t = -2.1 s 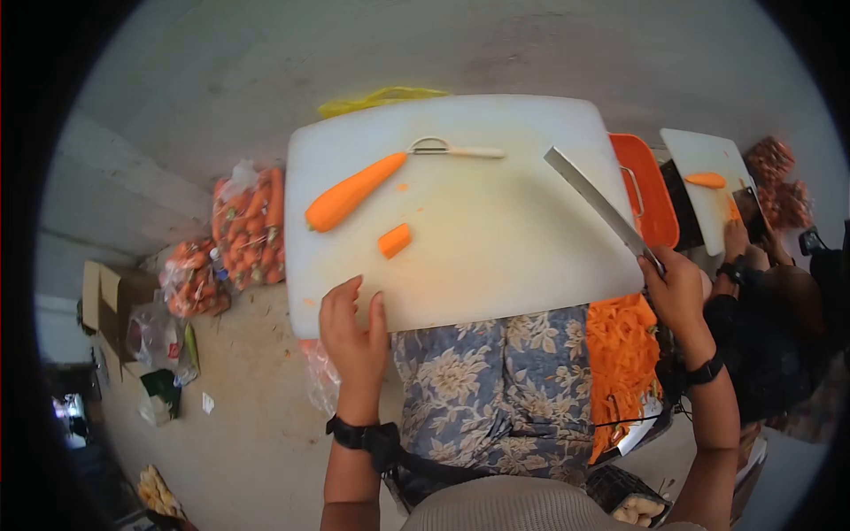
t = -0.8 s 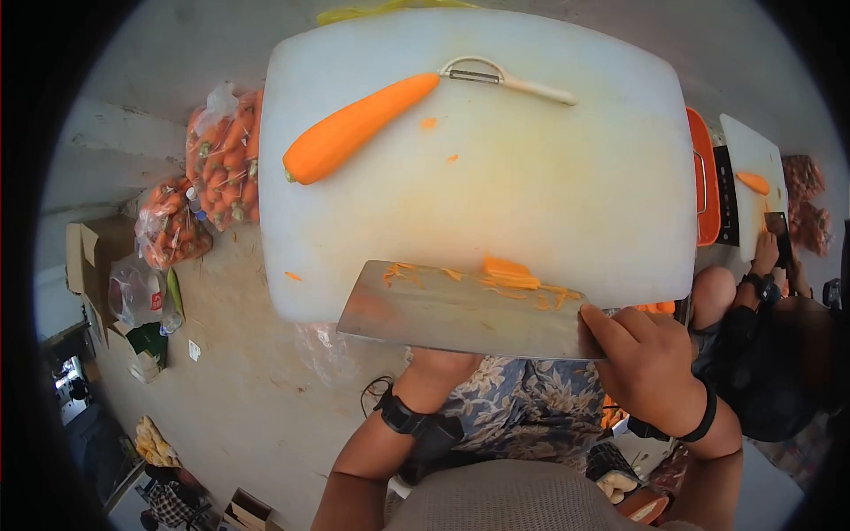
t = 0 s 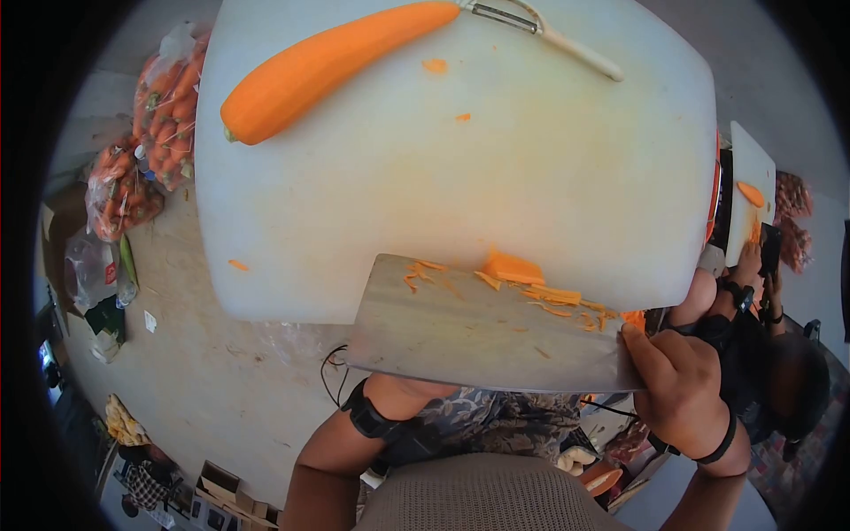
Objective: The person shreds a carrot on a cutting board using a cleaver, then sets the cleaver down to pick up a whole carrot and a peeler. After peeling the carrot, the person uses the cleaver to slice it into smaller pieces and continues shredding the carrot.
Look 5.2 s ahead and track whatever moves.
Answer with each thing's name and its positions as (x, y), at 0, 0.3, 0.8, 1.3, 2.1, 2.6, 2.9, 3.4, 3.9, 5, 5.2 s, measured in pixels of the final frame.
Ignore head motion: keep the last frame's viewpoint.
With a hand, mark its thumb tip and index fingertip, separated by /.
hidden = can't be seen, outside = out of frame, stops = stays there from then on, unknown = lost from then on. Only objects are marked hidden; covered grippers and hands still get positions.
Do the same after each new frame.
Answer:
steel cleaver: (498, 329) (492, 330) (475, 315) (430, 301) (477, 341) (480, 338) (473, 330) (430, 312) (455, 348) (472, 331) (467, 325)
short peeled carrot piece: (513, 269) (514, 270) (519, 269) (524, 262) hidden hidden hidden (526, 247) (522, 256) stops
right hand: (650, 381)/(631, 329) (652, 379)/(630, 326) (643, 378)/(620, 315) (607, 350)/(575, 285) (651, 392)/(630, 328) (652, 393)/(630, 329) (649, 385)/(623, 320) (609, 350)/(573, 287) (628, 372)/(616, 334) (653, 392)/(626, 329) (650, 387)/(622, 325)

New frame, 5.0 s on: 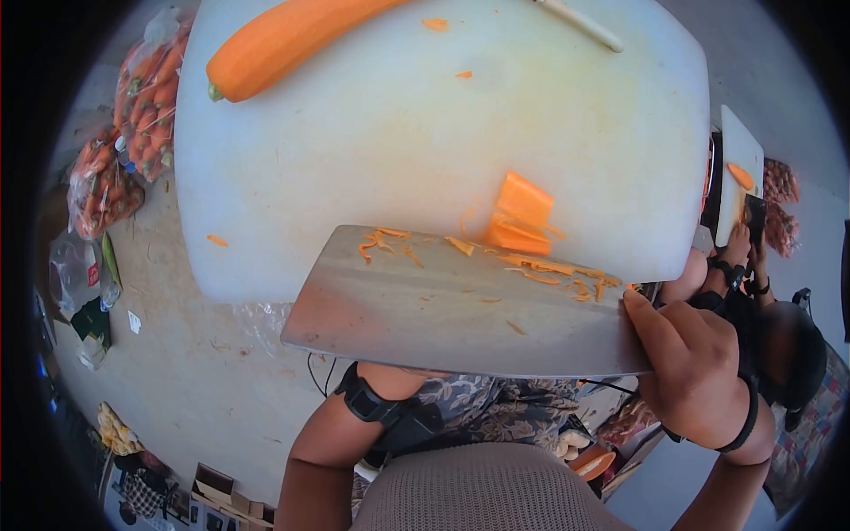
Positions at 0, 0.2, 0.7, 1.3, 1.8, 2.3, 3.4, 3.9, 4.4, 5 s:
steel cleaver: (471, 305) (466, 298) (444, 281) (424, 262) (451, 305) (458, 300) (405, 275) (432, 307) (455, 305) (474, 296)
left hand: (466, 334)/(471, 303) (486, 318)/(496, 285) (476, 306)/(487, 280) (470, 284)/(483, 261) (463, 317)/(467, 288) (476, 317)/(482, 286) (477, 298)/(487, 278) (450, 332)/(450, 296) (448, 321)/(447, 286) (481, 315)/(486, 278)
right hand: (663, 364)/(636, 296) (659, 358)/(631, 292) (642, 335)/(608, 278) (605, 308)/(581, 264) (647, 358)/(624, 298) (652, 356)/(627, 297) (600, 316)/(565, 258) (640, 355)/(608, 289) (648, 364)/(625, 298) (656, 356)/(634, 299)

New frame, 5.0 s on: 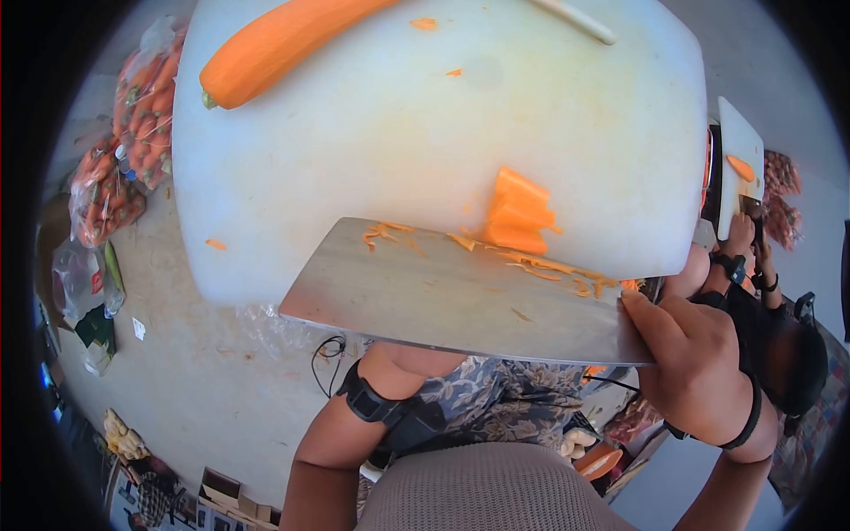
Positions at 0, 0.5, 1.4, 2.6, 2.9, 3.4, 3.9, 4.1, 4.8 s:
steel cleaver: (471, 295) (458, 288) (418, 286) (449, 289) (433, 279) (399, 268) (432, 301) (444, 300) (448, 292)
left hand: (480, 313)/(484, 276) (472, 309)/(484, 282) (462, 304)/(466, 279) (476, 316)/(485, 281) (468, 298)/(476, 268) (472, 295)/(474, 268) (461, 318)/(463, 282) (458, 322)/(459, 283) (480, 314)/(486, 278)
right hand: (657, 351)/(633, 294) (648, 342)/(617, 285) (612, 324)/(581, 267) (627, 329)/(616, 284) (627, 332)/(596, 274) (595, 316)/(561, 259) (632, 347)/(607, 288) (625, 335)/(614, 293) (623, 339)/(612, 290)

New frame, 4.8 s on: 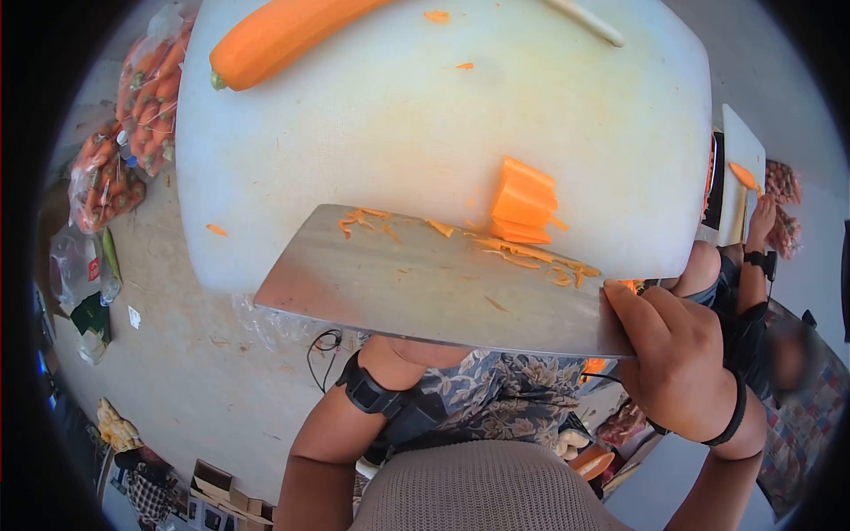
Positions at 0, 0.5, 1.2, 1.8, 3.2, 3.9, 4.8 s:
steel cleaver: (449, 284) (441, 266) (569, 182) (680, 173) (657, 175) (645, 172) (535, 214)
short peeled carrot piece: (523, 204) (528, 202) (531, 204) (551, 216) (549, 234) (552, 230) (537, 257)
left hand: (480, 309)/(487, 272) (476, 296)/(486, 271) (493, 251)/(499, 241) (528, 266)/(534, 226) (542, 281)/(550, 227) (572, 239)/(569, 191) (506, 265)/(533, 249)
right hand: (625, 337)/(616, 287) (618, 315)/(595, 270) (656, 305)/(665, 286) (686, 249)/(687, 246) (671, 258)/(680, 258) (669, 269)/(679, 261) (647, 306)/(655, 277)

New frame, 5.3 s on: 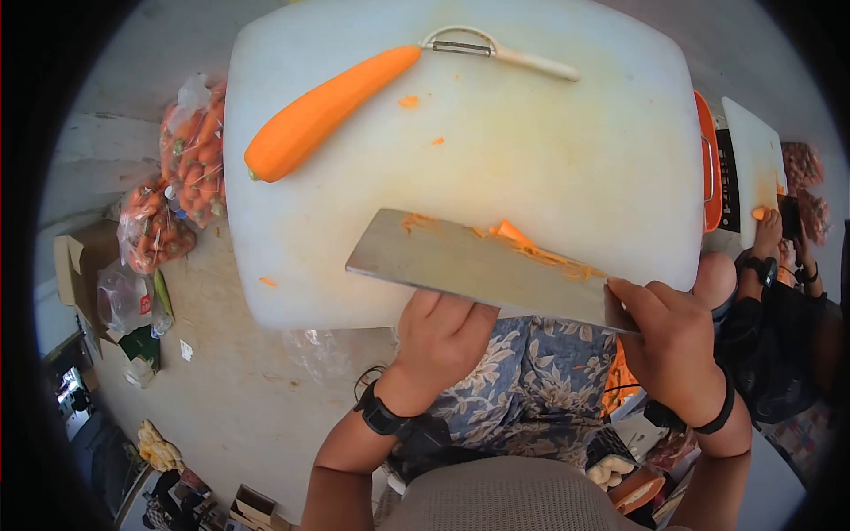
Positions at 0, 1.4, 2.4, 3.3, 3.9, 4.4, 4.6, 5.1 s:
steel cleaver: (491, 269) (479, 217) (456, 247) (466, 278) (467, 278) (435, 273) (431, 270) (468, 282)
short peeled carrot piece: (511, 234) (511, 253) (508, 233) (511, 234) stops
left hand: (487, 296)/(496, 284) (492, 288)/(503, 256) (502, 288)/(503, 264) (488, 304)/(501, 285) (487, 301)/(500, 286) (485, 302)/(501, 280) (486, 298)/(502, 279) (483, 303)/(499, 287)
right hand: (630, 322)/(620, 287) (617, 294)/(612, 269) (608, 288)/(589, 264) (610, 301)/(611, 281) (630, 317)/(605, 277) (588, 290)/(577, 269) (584, 293)/(587, 287) (630, 313)/(607, 277)

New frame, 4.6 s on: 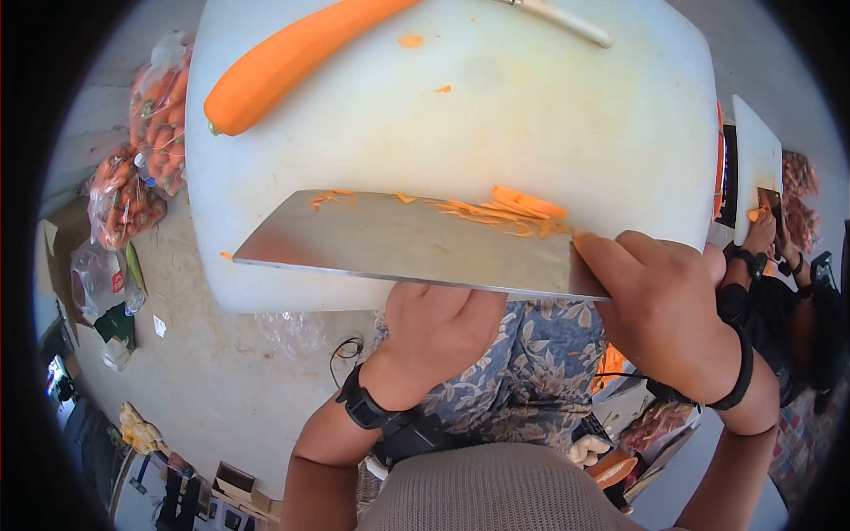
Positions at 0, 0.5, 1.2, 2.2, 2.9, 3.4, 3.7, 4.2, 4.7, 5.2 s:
steel cleaver: (425, 244) (467, 259) (427, 252) (415, 247) (452, 257) (434, 248) (418, 213) (471, 232) (445, 227) (456, 196)
short peeled carrot piece: (527, 203) (527, 208) (522, 206) (523, 205) (521, 208) (523, 209) (518, 215) (515, 216) (520, 213) (518, 226)
right hand: (601, 282)/(609, 277) (646, 308)/(629, 268) (620, 299)/(590, 258) (586, 284)/(594, 277) (643, 318)/(615, 271) (621, 286)/(593, 254) (590, 276)/(575, 250) (621, 306)/(617, 286) (609, 287)/(606, 277) (612, 292)/(611, 275)

